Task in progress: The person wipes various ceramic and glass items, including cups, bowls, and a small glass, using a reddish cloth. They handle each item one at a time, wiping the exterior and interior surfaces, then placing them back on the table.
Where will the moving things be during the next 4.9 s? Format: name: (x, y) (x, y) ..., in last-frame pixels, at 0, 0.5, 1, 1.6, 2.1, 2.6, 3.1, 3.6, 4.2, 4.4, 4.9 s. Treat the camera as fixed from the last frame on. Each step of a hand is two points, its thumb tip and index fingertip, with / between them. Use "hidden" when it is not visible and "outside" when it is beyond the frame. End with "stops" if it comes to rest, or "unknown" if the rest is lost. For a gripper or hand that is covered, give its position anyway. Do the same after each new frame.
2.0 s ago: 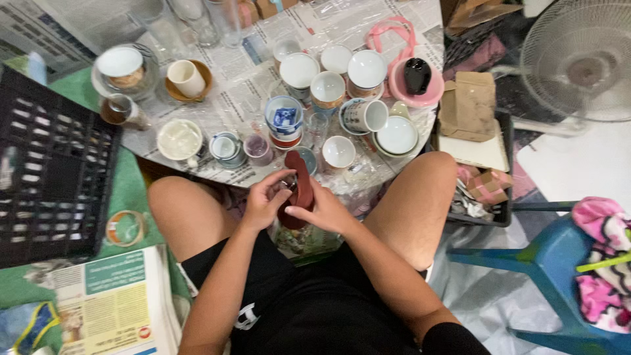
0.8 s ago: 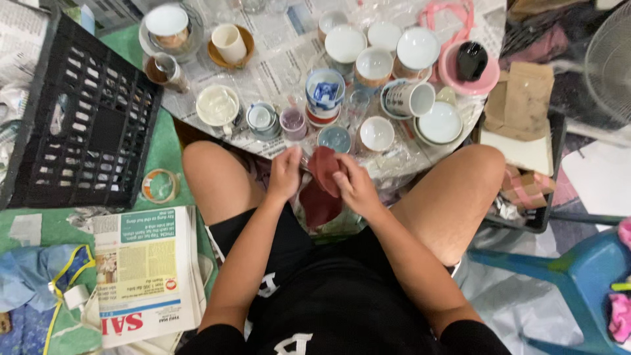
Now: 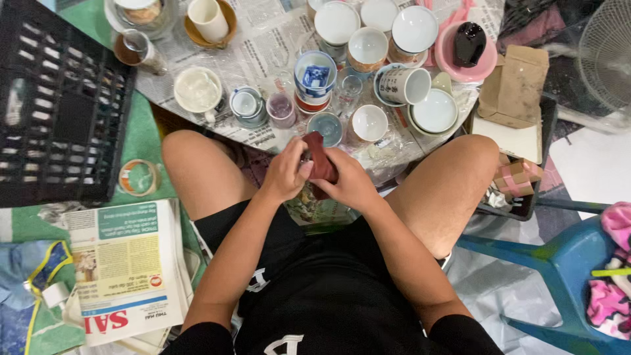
reddish cloth: (319, 163) (312, 155) (309, 180) (323, 177) (335, 171) (337, 165) (334, 152) (331, 161) (338, 143) (335, 135) (325, 143)
small clear shot glass: (306, 158) (291, 144) (293, 158) (300, 151) (308, 150) (307, 146) (305, 147) (311, 154) (306, 156) (304, 151) (291, 150)
left hand: (311, 160)/(305, 150) (287, 145)/(292, 143) (284, 140)/(306, 144) (300, 151)/(302, 138) (310, 152)/(311, 138) (308, 149)/(309, 129) (311, 154)/(307, 134) (314, 159)/(319, 148) (315, 156)/(314, 148) (304, 146)/(309, 143) (287, 136)/(298, 137)
right hand: (312, 181)/(317, 151) (318, 178)/(321, 146) (325, 173)/(317, 153) (336, 163)/(334, 144) (349, 164)/(343, 143) (361, 143)/(350, 132) (343, 151)/(344, 135) (343, 153)/(343, 144) (341, 164)/(359, 125) (342, 166)/(357, 127) (334, 162)/(350, 136)

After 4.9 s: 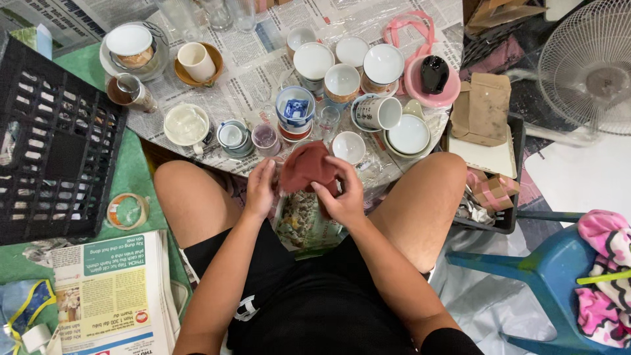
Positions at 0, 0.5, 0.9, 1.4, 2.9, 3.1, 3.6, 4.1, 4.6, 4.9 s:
reddish cloth: (306, 168) (308, 190) (324, 200) (321, 198) (322, 189) (323, 191) (320, 189) (330, 196) (329, 185) (335, 185)
small clear shot glass: (275, 176) (286, 172) (288, 176) (294, 180) (296, 180) (298, 180) (294, 178) (300, 177) (300, 172) (305, 178)
left hand: (270, 163)/(282, 163) (280, 170)/(290, 171) (293, 184)/(292, 169) (288, 176)/(295, 171) (298, 192)/(299, 168) (302, 194)/(301, 168) (294, 178)/(297, 169) (306, 192)/(304, 167) (301, 182)/(304, 168) (308, 192)/(307, 168)
right hand: (316, 185)/(328, 159) (326, 181)/(329, 168) (331, 170)/(322, 170) (321, 177)/(328, 172) (329, 172)/(335, 171) (332, 168)/(333, 169) (327, 170)/(333, 168) (334, 165)/(330, 167) (336, 166)/(338, 161) (343, 163)/(340, 161)

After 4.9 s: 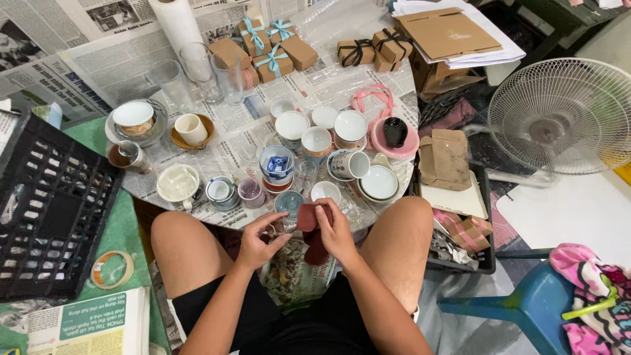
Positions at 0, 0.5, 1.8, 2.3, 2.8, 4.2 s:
reddish cloth: (312, 229) (305, 229) (299, 234) (265, 254) (290, 253) (272, 252)
small clear shot glass: (284, 224) (281, 223) (278, 224) (272, 220) (279, 242) (176, 95)
left hand: (288, 237)/(286, 215) (283, 233)/(284, 216) (269, 225)/(268, 236) (263, 225)/(276, 229) (276, 245)/(271, 234) (177, 96)/(160, 76)
right hand: (318, 209)/(315, 207) (309, 217)/(311, 209) (309, 214)/(304, 212) (279, 278)/(265, 271) (288, 259)/(292, 242) (299, 236)/(288, 233)

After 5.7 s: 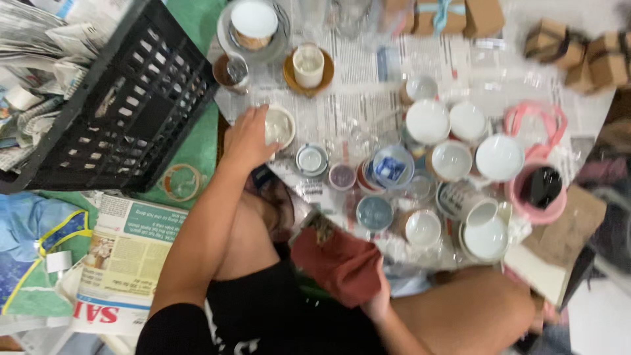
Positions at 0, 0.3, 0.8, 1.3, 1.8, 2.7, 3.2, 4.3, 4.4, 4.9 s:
reddish cloth: (338, 263) (349, 271) (356, 292) (410, 329) (345, 311) (359, 311) (373, 309) (376, 306) (372, 305) (377, 300)
clear glass tumbler: (275, 128) (274, 118) (306, 187) (328, 222) (335, 239) (347, 270) (358, 271) (359, 269) (352, 275) (363, 274)
left hand: (281, 147)/(265, 106) (285, 139)/(266, 96) (249, 170)/(318, 177) (296, 245)/(338, 222) (321, 269)/(348, 245) (343, 313)/(358, 270) (357, 327)/(372, 281) (353, 304)/(362, 268) (357, 301)/(359, 270) (356, 336)/(370, 284)
right hand: (381, 263)/(358, 251) (386, 257)/(382, 253) (402, 283)/(366, 261) (452, 320)/(432, 286) (371, 338)/(376, 314) (376, 292)/(350, 272) (394, 280)/(366, 266) (398, 286)/(371, 265) (400, 286)/(371, 265) (405, 279)/(377, 260)

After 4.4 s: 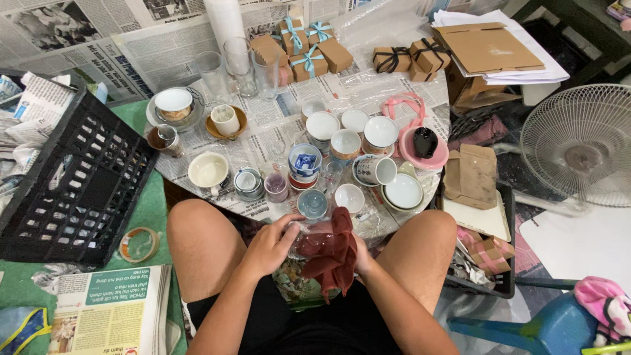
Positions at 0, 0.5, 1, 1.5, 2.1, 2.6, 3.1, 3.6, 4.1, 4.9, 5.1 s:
reddish cloth: (333, 253) (336, 249) (351, 229) (325, 213) (310, 232) (331, 232) (312, 240) (318, 237) (312, 250) (313, 223) (303, 236)
clear glass tumbler: (311, 240) (317, 231) (290, 210) (292, 218) (301, 226) (308, 234) (287, 226) (294, 223) (300, 229) (289, 217) hidden
left hand: (300, 224)/(302, 215) (310, 254)/(305, 208) (270, 206)/(280, 192) (278, 220)/(292, 207) (291, 225)/(296, 213) (308, 249)/(301, 214) (290, 228)/(298, 216) (278, 229)/(290, 211) (293, 236)/(299, 213) (271, 205)/(303, 206) (295, 221)/(309, 215)
right hand: (346, 226)/(321, 224) (348, 220)/(324, 218) (363, 208)/(342, 203) (329, 229)/(322, 204) (335, 251)/(329, 249) (332, 242)/(318, 228) (321, 258)/(306, 251) (327, 253)/(322, 247) (320, 262)/(303, 246) (315, 240)/(314, 215) (313, 240)/(302, 202)

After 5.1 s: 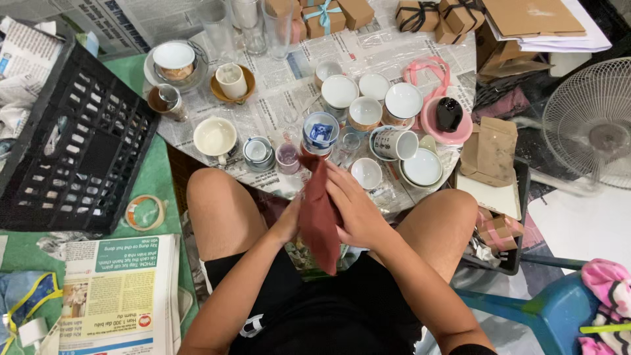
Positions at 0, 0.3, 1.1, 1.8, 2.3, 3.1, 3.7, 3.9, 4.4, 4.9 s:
reddish cloth: (319, 215) (311, 211) (297, 224) (325, 217) (303, 208) (334, 229) (342, 219) (350, 214) stops
clear glass tumbler: hidden hidden hidden hidden hidden (313, 204) (330, 202) stops
left hand: (306, 194)/(320, 187) (321, 217)/(326, 187) (325, 234)/(326, 199) (329, 219)/(317, 181) (314, 196)/(315, 171) (322, 229)/(320, 194) (320, 209)/(318, 183) (326, 223)/(323, 182) (325, 227)/(324, 187) (328, 222)/(328, 186)
right hand: (329, 219)/(320, 178) (328, 209)/(314, 170) (309, 229)/(294, 201) (343, 201)/(341, 171) (326, 217)/(321, 201) (347, 225)/(338, 219) (352, 222)/(345, 221) (357, 219)/(351, 212) (359, 218)/(355, 208) (364, 214)/(358, 204)

